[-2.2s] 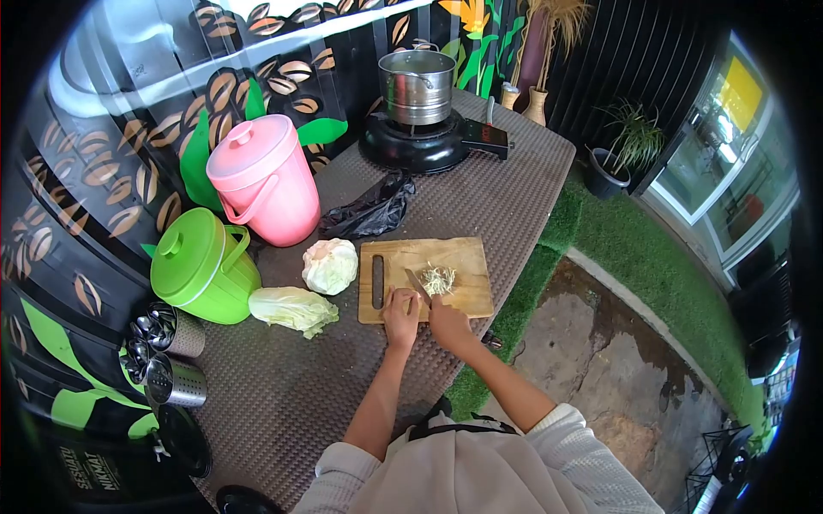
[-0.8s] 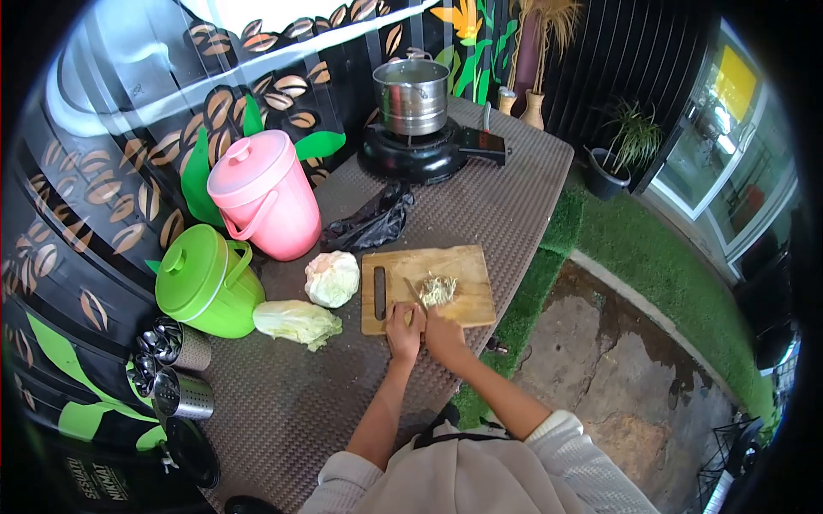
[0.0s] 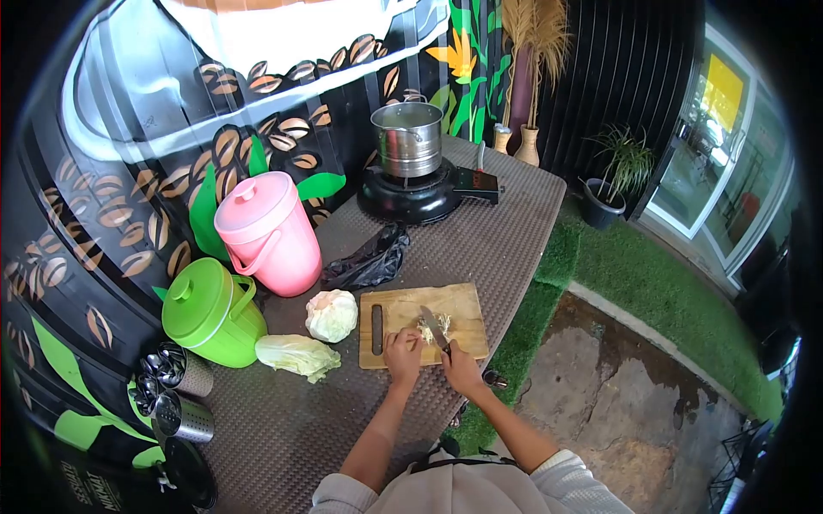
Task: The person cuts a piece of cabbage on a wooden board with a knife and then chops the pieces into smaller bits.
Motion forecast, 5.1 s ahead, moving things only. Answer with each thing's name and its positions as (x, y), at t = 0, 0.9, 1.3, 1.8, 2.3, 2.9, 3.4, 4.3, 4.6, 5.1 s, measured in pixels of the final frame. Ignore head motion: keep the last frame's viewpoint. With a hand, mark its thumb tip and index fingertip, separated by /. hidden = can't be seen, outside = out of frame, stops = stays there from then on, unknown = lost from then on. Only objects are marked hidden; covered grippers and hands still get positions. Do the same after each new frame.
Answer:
kitchen knife with black handle: (437, 332) (441, 328) (438, 333) (443, 336) (454, 336) (468, 338) (467, 330) (476, 331) (478, 331) (454, 344)
left hand: (421, 339)/(415, 338) (421, 334)/(413, 332) (433, 329)/(413, 306) (426, 314)/(413, 302) (432, 307)/(423, 307) (420, 319)/(420, 319) (417, 326)/(431, 316) (424, 328)/(439, 323) (421, 331)/(432, 319) (435, 340)/(438, 323)
right hand: (442, 353)/(451, 348) (455, 348)/(463, 341) (458, 356)/(464, 346) (456, 357)/(463, 346) (469, 359)/(477, 349) (477, 355)/(485, 352) (474, 350)/(480, 349) (487, 348)/(490, 351) (489, 349)/(490, 353) (464, 358)/(470, 362)

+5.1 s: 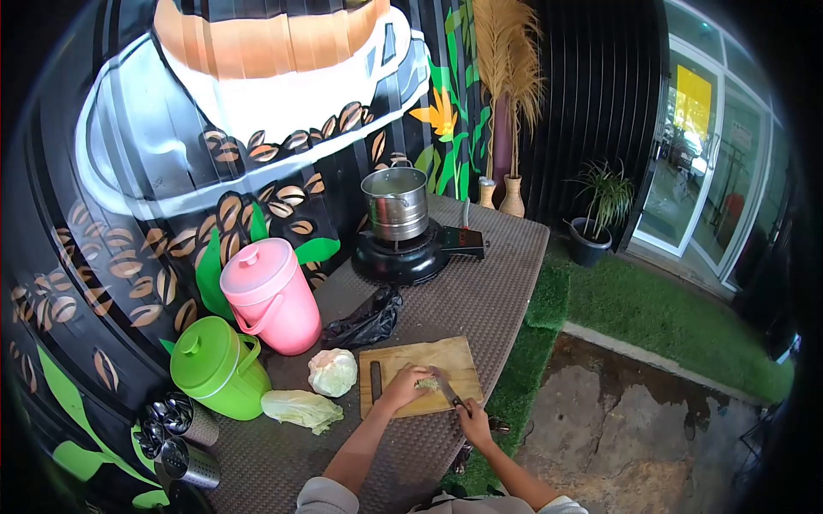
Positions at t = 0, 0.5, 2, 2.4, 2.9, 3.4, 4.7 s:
kitchen knife with black handle: (449, 392) (458, 382) (442, 377) (440, 379) (436, 373) (437, 373) (437, 387)
right hand: (459, 404)/(465, 407) (464, 401)/(470, 401) (454, 402)/(459, 394) (448, 406)/(456, 401) (445, 409)/(451, 394) (447, 401)/(452, 390) (445, 420)/(452, 407)

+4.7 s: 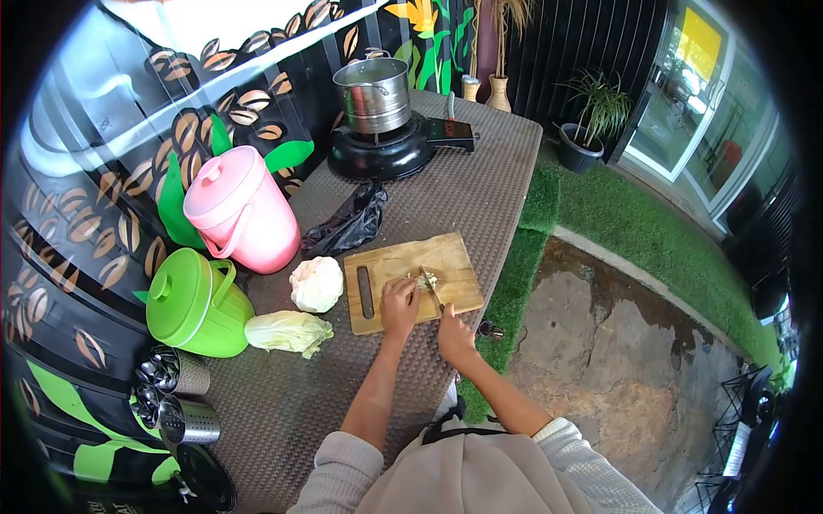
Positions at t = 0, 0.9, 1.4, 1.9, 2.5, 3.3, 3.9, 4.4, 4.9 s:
kitchen knife with black handle: (433, 292) (431, 287) (429, 285) (428, 285) (422, 277) (424, 288) (427, 284) (437, 280) (427, 278)
right hand: (445, 329)/(451, 314) (443, 319)/(450, 311) (444, 325)/(450, 307) (441, 323)/(448, 306) (434, 316)/(443, 291) (438, 324)/(444, 308) (440, 310)/(448, 304) (452, 302)/(457, 298) (441, 313)/(447, 301)

